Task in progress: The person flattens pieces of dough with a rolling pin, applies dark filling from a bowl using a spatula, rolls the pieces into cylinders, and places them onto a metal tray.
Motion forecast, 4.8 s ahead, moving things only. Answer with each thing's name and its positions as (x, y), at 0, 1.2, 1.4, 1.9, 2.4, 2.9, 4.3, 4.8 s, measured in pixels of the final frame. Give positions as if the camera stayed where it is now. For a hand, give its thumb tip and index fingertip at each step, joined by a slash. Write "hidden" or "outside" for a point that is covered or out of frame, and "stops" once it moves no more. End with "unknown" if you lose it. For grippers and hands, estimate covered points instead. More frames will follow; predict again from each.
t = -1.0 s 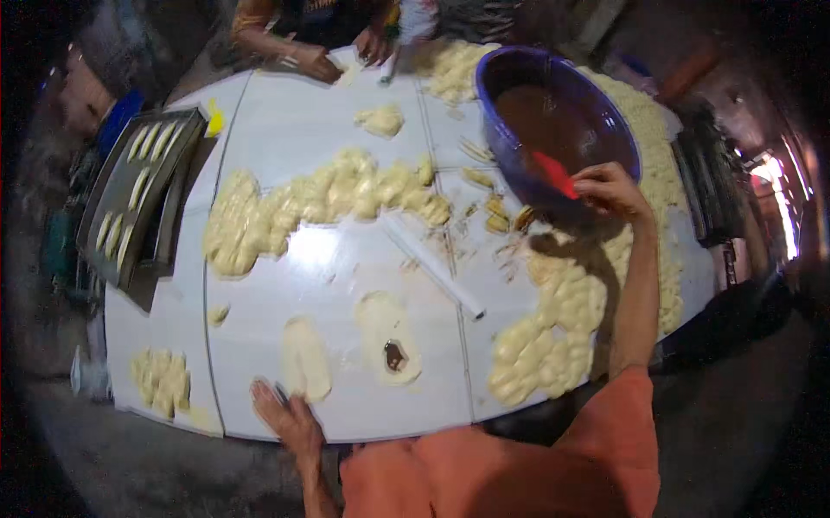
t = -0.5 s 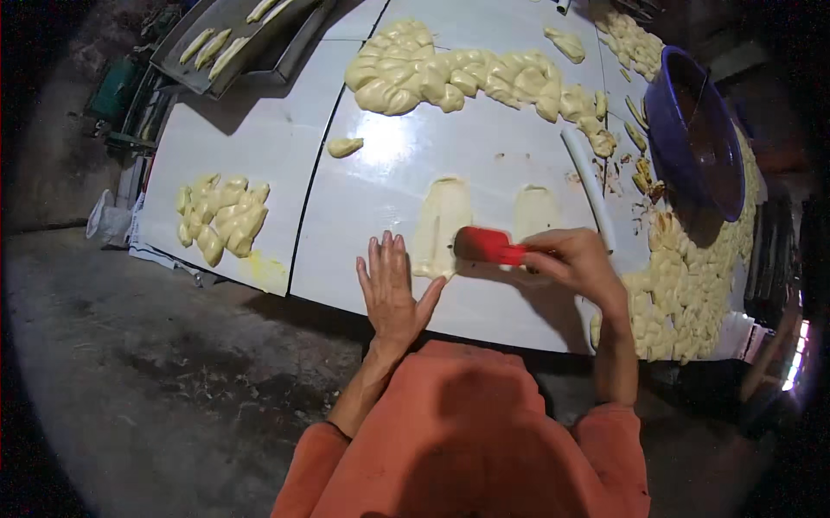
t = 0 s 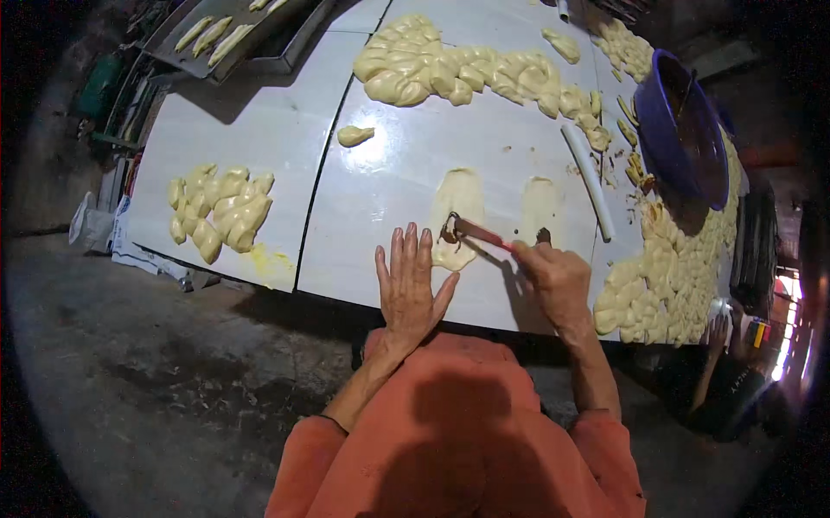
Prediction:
red spatula: (485, 236) (710, 196) (698, 183) (675, 207) (657, 194) hidden (653, 212) (653, 212)
banana slice: hidden hidden hidden hidden hidden (626, 170) hidden (533, 251)
left hand: (455, 277)/(422, 232) (430, 285)/(431, 265) (421, 287)/(422, 266) (419, 287)/(417, 265) (417, 290)/(409, 261) (415, 289)/(408, 262) (529, 256)/(535, 243) (512, 277)/(521, 266)
right hand: (517, 262)/(516, 247) (696, 207)/(698, 199) (702, 210)/(701, 201) (674, 225)/(668, 224) (648, 202)/(653, 198) (630, 175)/(629, 169) (547, 255)/(544, 244) (545, 280)/(545, 267)

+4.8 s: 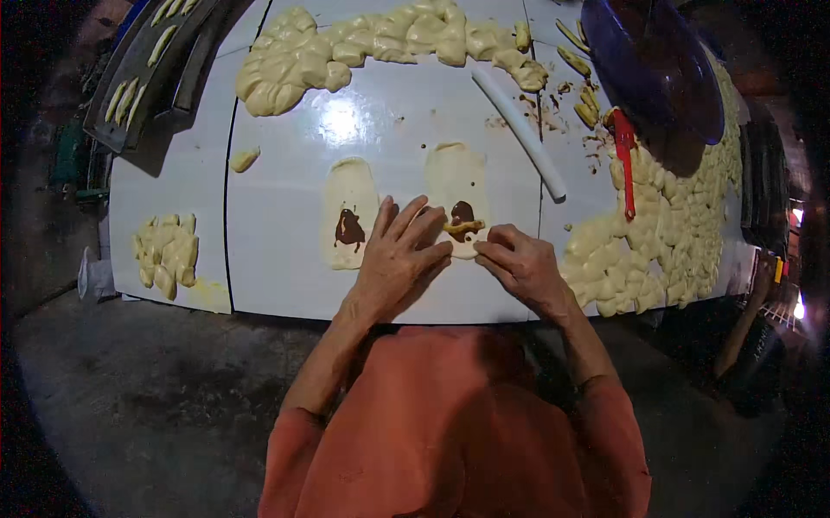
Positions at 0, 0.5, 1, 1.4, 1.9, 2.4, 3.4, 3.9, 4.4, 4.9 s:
flattened dough piece with dark filling: (458, 202) (455, 192) (456, 189) (454, 187) (454, 181) (457, 177) (452, 164) (453, 159) (439, 151) (467, 219)
left hand: (440, 262)/(446, 248) (419, 223)/(428, 205) (446, 221)/(437, 211) (447, 223)/(444, 210) (438, 217)/(442, 196) (449, 210)/(439, 159) (434, 183)/(437, 162) (434, 167)/(436, 145) (434, 159)/(432, 146) (437, 237)/(440, 198)
right hand: (483, 259)/(480, 244) (491, 222)/(485, 207) (477, 214)/(484, 207) (475, 223)/(479, 208) (477, 206)/(478, 189) (462, 203)/(465, 153) (477, 181)/(476, 154) (472, 166)/(466, 139) (461, 154)/(459, 141) (558, 146)/(561, 139)

